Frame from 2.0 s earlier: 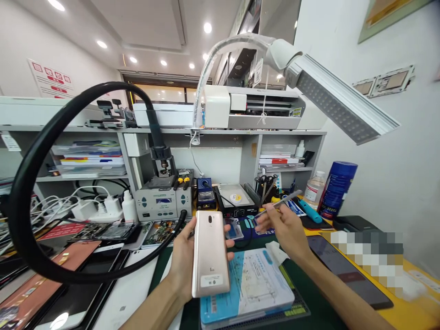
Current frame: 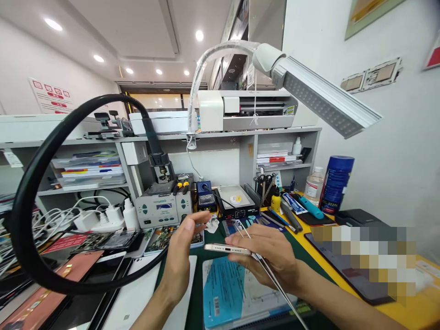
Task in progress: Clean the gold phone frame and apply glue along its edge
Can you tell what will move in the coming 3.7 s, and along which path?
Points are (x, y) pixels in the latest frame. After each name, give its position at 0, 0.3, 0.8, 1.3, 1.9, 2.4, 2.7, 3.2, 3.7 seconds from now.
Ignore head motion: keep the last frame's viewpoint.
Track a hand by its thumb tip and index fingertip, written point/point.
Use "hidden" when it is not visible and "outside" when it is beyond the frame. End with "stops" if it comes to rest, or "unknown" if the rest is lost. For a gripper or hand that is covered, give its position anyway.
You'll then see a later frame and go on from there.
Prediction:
gold phone: (227, 248) (231, 265) (242, 275) (248, 280) (246, 282) (247, 297) (248, 297) stops
metal tweezers: (269, 273) (281, 285) (292, 291) (356, 281) (336, 283) (334, 301) (335, 307) (337, 309) (340, 310)
left hand: (194, 220)/(207, 216) (226, 272)/(229, 261) (235, 279)/(235, 271) (242, 292)/(249, 279) (245, 292)/(246, 281) (258, 309)/(256, 297) stops
right hand: (233, 259)/(230, 250) (239, 273)/(233, 270) (261, 279)/(248, 268) (297, 269)/(269, 262) (275, 295)/(268, 300) (270, 311)/(262, 322) (273, 317)/(268, 323) (272, 318)/(269, 326) (274, 312)/(274, 322)

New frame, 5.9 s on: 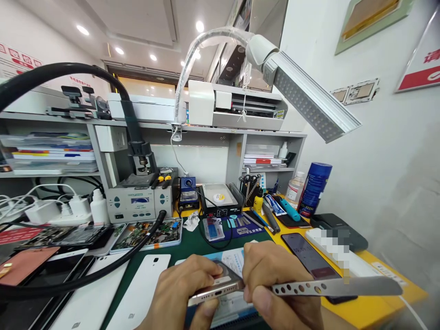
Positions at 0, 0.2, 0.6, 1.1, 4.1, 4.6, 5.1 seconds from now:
gold phone: (219, 285) (218, 286) (219, 284) (215, 288) hidden (178, 240) (213, 254)
metal tweezers: (320, 288) (318, 289) (319, 283) (316, 293) (227, 230) hidden hidden
right hand: (255, 298)/(248, 313) (256, 295)/(248, 311) (256, 295)/(251, 308) (252, 300)/(245, 313) (232, 216)/(234, 215) (212, 255)/(209, 256) (229, 205)/(224, 221)

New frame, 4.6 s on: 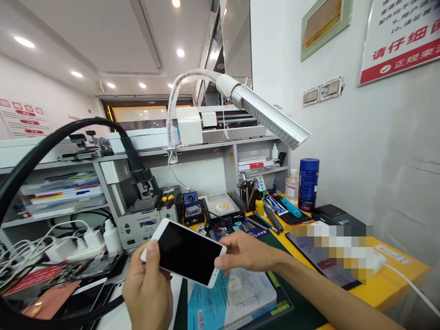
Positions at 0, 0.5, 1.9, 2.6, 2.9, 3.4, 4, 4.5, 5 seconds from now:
gold phone: (186, 253) (219, 261) (157, 296) (169, 295) (173, 294) (168, 311) stops
white phone: outside outside outside outside outside outside outside (155, 311) (200, 281)
left hand: (155, 238)/(161, 239) (206, 245)/(228, 253) (164, 296)/(150, 288) (170, 305)/(160, 294) (173, 299)/(165, 287) (158, 294)/(152, 282) outside unknown
right hand: (216, 262)/(216, 264) (226, 214)/(226, 229) (221, 231)/(228, 248) (223, 227)/(228, 244) (222, 229)/(228, 245) (223, 228)/(230, 242) (225, 227)/(233, 241) (225, 225)/(231, 239) (229, 284)/(208, 255)

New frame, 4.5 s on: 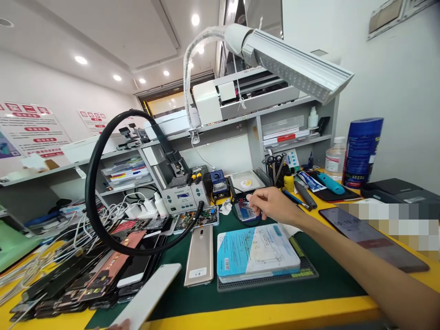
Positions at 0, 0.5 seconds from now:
white phone: (184, 265) (240, 253)
right hand: (245, 197)/(252, 211) (245, 244)/(227, 220)

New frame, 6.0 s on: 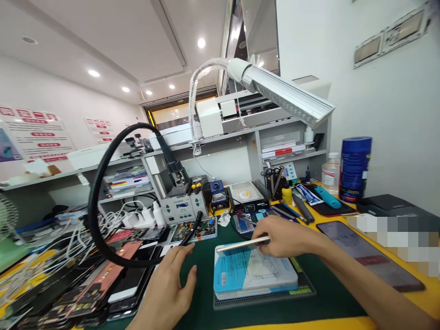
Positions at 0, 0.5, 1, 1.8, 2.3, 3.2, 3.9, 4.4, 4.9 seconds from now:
left hand: (192, 263)/(197, 246) (233, 251)/(240, 249) (232, 260)/(239, 253) (233, 259)/(237, 250) (233, 260)/(237, 250) (233, 259)/(238, 249) (230, 246)/(232, 244) (230, 242)/(233, 241) (231, 255)/(236, 248)
right hand: (267, 249)/(268, 255) (265, 257)/(260, 254) (278, 265)/(256, 244) (278, 247)/(271, 248) (278, 248)/(274, 249) (278, 250)/(272, 248) (271, 242)/(275, 245) (273, 239)/(284, 248) (256, 263)/(252, 249)

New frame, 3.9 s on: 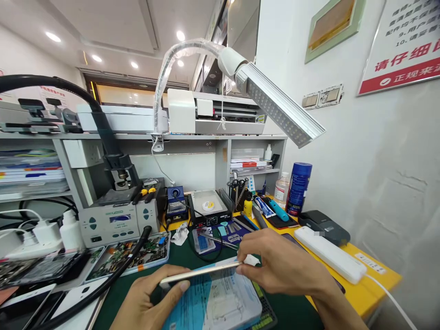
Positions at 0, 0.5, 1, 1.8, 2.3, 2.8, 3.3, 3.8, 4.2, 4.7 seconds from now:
gold phone: (201, 272) (200, 271) (205, 284) (199, 274) (193, 273) (190, 272) (196, 267) (200, 266) (194, 271) (195, 268)
left hand: (188, 281)/(190, 276) (188, 276)/(192, 270) (189, 296)/(197, 283) (170, 302)/(185, 278) (174, 299)/(183, 276) (167, 291)/(179, 275) (169, 294)/(181, 273) (164, 291)/(182, 270) (169, 293)/(175, 267) (170, 292)/(179, 271)
right hand: (239, 269)/(243, 272) (242, 265)/(254, 277) (222, 305)/(216, 281) (226, 250)/(208, 251) (230, 252)/(206, 255) (225, 258)/(212, 258) (229, 251)/(215, 248) (230, 245)/(214, 247) (226, 250)/(209, 254) (226, 253)/(211, 252)

